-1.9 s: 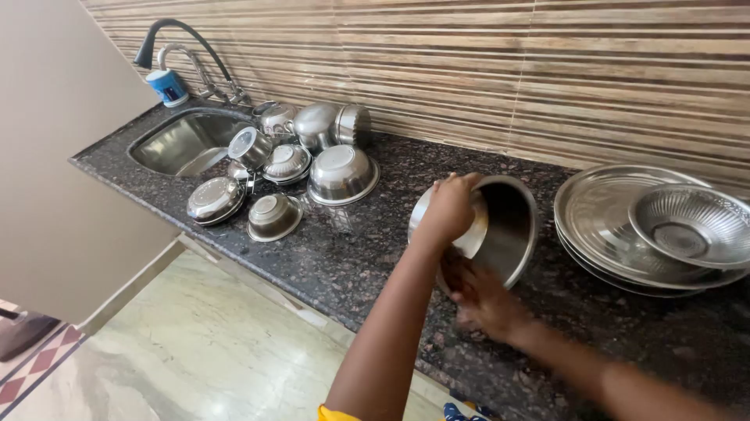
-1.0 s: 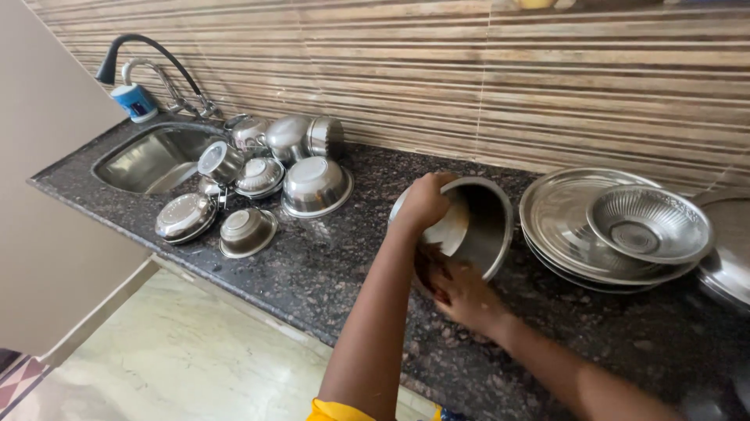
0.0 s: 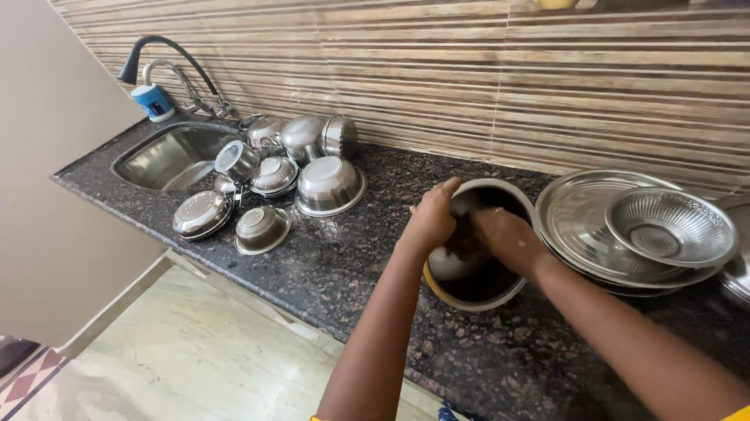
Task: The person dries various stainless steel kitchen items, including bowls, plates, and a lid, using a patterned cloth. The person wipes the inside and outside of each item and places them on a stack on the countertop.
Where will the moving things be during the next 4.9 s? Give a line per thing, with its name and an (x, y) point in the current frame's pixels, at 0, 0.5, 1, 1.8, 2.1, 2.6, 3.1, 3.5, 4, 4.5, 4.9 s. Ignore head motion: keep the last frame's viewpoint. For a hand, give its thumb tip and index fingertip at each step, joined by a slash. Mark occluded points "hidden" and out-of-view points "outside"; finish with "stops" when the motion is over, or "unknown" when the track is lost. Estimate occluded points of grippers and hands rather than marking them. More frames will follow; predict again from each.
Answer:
large steel pot: (478, 244) (481, 250) (480, 256) (496, 263) (499, 266) (503, 276) (514, 274) (510, 262) (516, 270) stops
red patterned cloth: (466, 237) (445, 267) (433, 265) (473, 226) (472, 291) (494, 316) (500, 301) (488, 314) (534, 231) (465, 316) (487, 312)
left hand: (444, 215)/(464, 181) (444, 222)/(460, 184) (446, 224)/(461, 196) (461, 231)/(473, 202) (470, 233)/(492, 201) (480, 235)/(497, 208) (514, 238)/(539, 209) (496, 221)/(511, 199) (509, 231)/(533, 203) (481, 229)/(503, 199) (524, 225)/(527, 184)
right hand: (480, 237)/(474, 227) (439, 260)/(444, 235) (435, 238)/(427, 235) (465, 260)/(456, 243) (479, 298)/(476, 261) (521, 341)/(496, 310) (490, 290)/(493, 275) (500, 323)/(521, 284) (514, 266)/(508, 238) (476, 290)/(482, 262) (472, 334)/(483, 294)

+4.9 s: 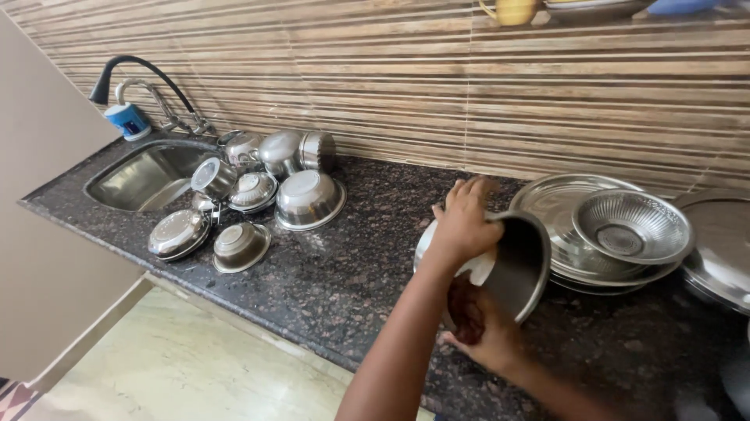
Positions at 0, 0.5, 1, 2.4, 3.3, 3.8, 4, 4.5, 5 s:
large steel pot: (487, 267) (482, 266) (480, 268) (488, 269) (482, 268) (486, 266) (485, 266) (464, 269) (472, 277)
red patterned cloth: (465, 311) (460, 303) hidden (459, 279) (511, 260) (506, 200) (520, 208) (527, 254) (468, 213)
left hand: (493, 225)/(495, 185) (479, 218)/(485, 200) (491, 210)/(487, 211) (500, 213)/(496, 203) (485, 180)/(486, 165) (516, 234)/(455, 153) (498, 228)/(459, 152) (435, 230)/(436, 160) (454, 239)/(414, 165)
right hand: (452, 333)/(461, 294) (472, 309)/(457, 290) (464, 265)/(449, 252) (447, 282)/(431, 260) (521, 280)/(504, 255) (500, 220)/(516, 183) (509, 225)/(538, 190) (514, 259)/(539, 236) (470, 229)/(466, 199)

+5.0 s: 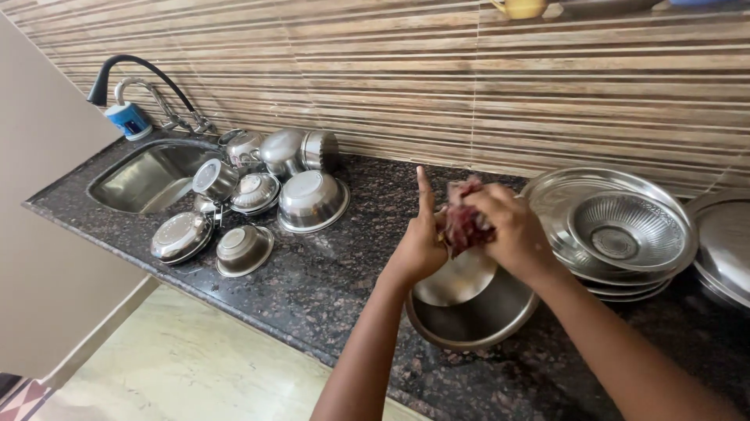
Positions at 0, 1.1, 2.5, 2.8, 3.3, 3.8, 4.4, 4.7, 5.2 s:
large steel pot: (471, 283) (456, 284) (466, 284) (449, 272) (419, 275) (393, 281) (401, 253) (539, 197) (613, 180)
red patterned cloth: (466, 219) (419, 261) (430, 244) (502, 273) (431, 245) (423, 272) (491, 315) (511, 316) (523, 332)
left hand: (453, 245)/(411, 170) (447, 264)/(382, 199) (421, 259)/(369, 213) (382, 284)/(338, 238) (379, 266)/(389, 240) (343, 275)/(358, 240) (365, 239)/(364, 214) (502, 185)/(499, 173) (587, 191)/(575, 163)
right hand: (469, 235)/(464, 204) (418, 252)/(408, 254) (431, 273)/(428, 229) (498, 280)/(506, 242) (429, 245)/(426, 229) (410, 293)/(424, 263) (501, 332)/(487, 298) (510, 344)/(514, 299) (522, 341)/(517, 293)

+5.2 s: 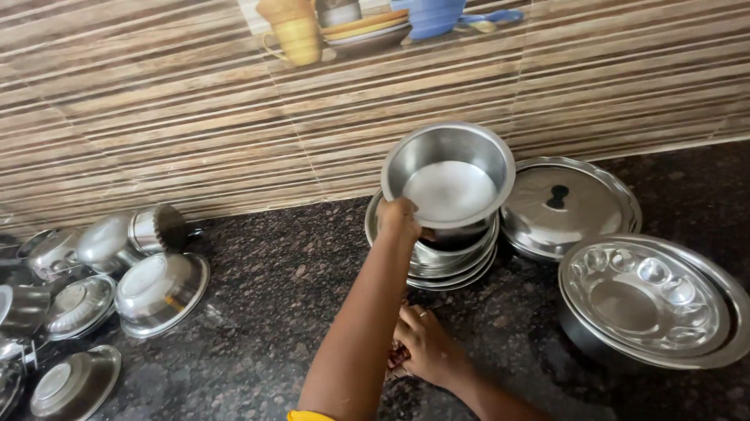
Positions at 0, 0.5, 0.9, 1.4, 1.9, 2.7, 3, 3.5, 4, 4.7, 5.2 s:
large steel pot: (449, 181) (451, 197) (452, 211) (395, 226) stops
red patterned cloth: (397, 351) (397, 355) (397, 356) (385, 339) (400, 332) (432, 321) (397, 320) (346, 318) (341, 320) (271, 359) (305, 342)
small steel bowl: (74, 386) (74, 386) (74, 386) (74, 386) (74, 386) (87, 391) (195, 359) (243, 375) (293, 374) (265, 366) (253, 363)
left hand: (412, 203)/(397, 182) (422, 211)/(392, 219) (417, 224)/(405, 227) (368, 257)/(333, 234) (149, 329)/(98, 349) (136, 386)/(63, 374) (222, 395)/(189, 333) (286, 387)/(226, 343) (257, 380)/(267, 367) (222, 382)/(250, 365) (205, 385)/(227, 354)
right hand: (400, 360)/(382, 316) (391, 369)/(380, 321) (394, 364)/(379, 321) (397, 369)/(379, 324) (412, 363)/(397, 316) (444, 330)/(435, 320) (404, 326)/(401, 291) (348, 333)/(346, 309) (359, 320)/(346, 295) outside/(239, 399) (298, 365)/(292, 328)

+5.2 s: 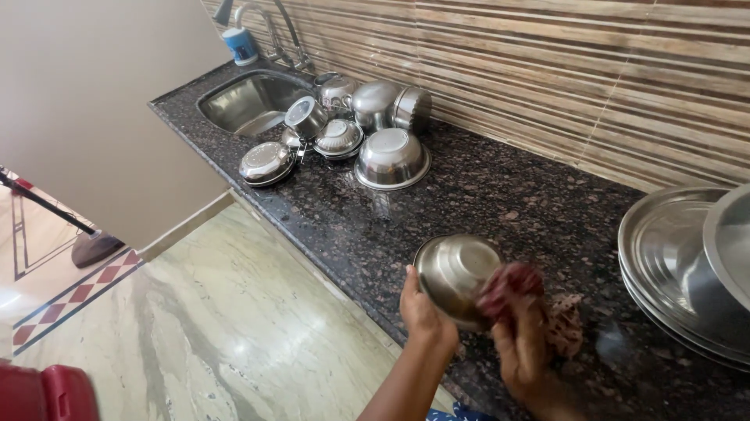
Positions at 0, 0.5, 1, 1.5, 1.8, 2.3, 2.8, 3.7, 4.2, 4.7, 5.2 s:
red patterned cloth: (521, 298) (488, 236) (474, 283) (486, 253) (469, 288) (479, 246) (482, 247) (488, 223) (506, 259) (495, 252) (547, 273)
small steel bowl: (459, 278) (458, 265) (441, 249) (430, 252) (425, 251) (423, 242) (467, 245) (478, 209) (477, 220) (484, 229) (473, 246)
left hand: (409, 264)/(435, 253) (424, 242)/(443, 253) (397, 247)/(426, 241) (378, 241)/(402, 230) (383, 247)/(404, 242) (372, 231)/(398, 224) (433, 232)/(451, 253) (439, 194)/(464, 205) (421, 200)/(452, 193) (440, 211)/(470, 224) (465, 270)/(465, 267)
right hand: (505, 312)/(513, 275) (481, 251)/(482, 224) (435, 309)/(429, 279) (470, 265)/(485, 226) (428, 322)/(425, 287) (475, 257)/(476, 224) (458, 280)/(450, 261) (466, 247)/(457, 232) (526, 230)/(535, 194) (485, 273)/(469, 257) (596, 211)/(598, 195)

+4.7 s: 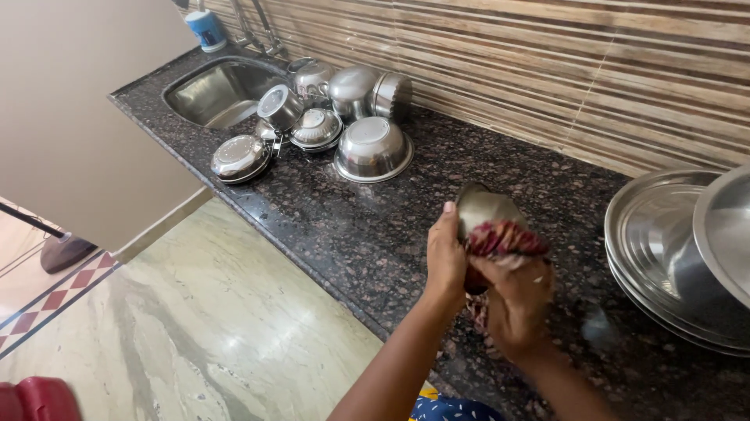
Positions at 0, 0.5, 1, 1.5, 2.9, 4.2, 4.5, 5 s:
red patterned cloth: (502, 251) (554, 269) (505, 276) (506, 274) (502, 267) (519, 284) (503, 236) (512, 319)
small steel bowl: (486, 225) (475, 243) (489, 211) (487, 238) (503, 223) (478, 247) (488, 261) (472, 232)
left hand: (439, 208)/(470, 220) (468, 270)/(468, 266) (458, 244)/(465, 243) (462, 213)/(465, 196) (475, 210)/(480, 202) (438, 225)/(468, 237) (435, 227)/(474, 227) (438, 243)/(439, 201)
right hand: (491, 274)/(474, 258) (606, 203)/(607, 186) (498, 281)/(495, 259) (494, 288)/(479, 261) (488, 282)/(485, 253) (459, 295)/(450, 267) (458, 269)/(459, 219) (510, 230)/(516, 229)

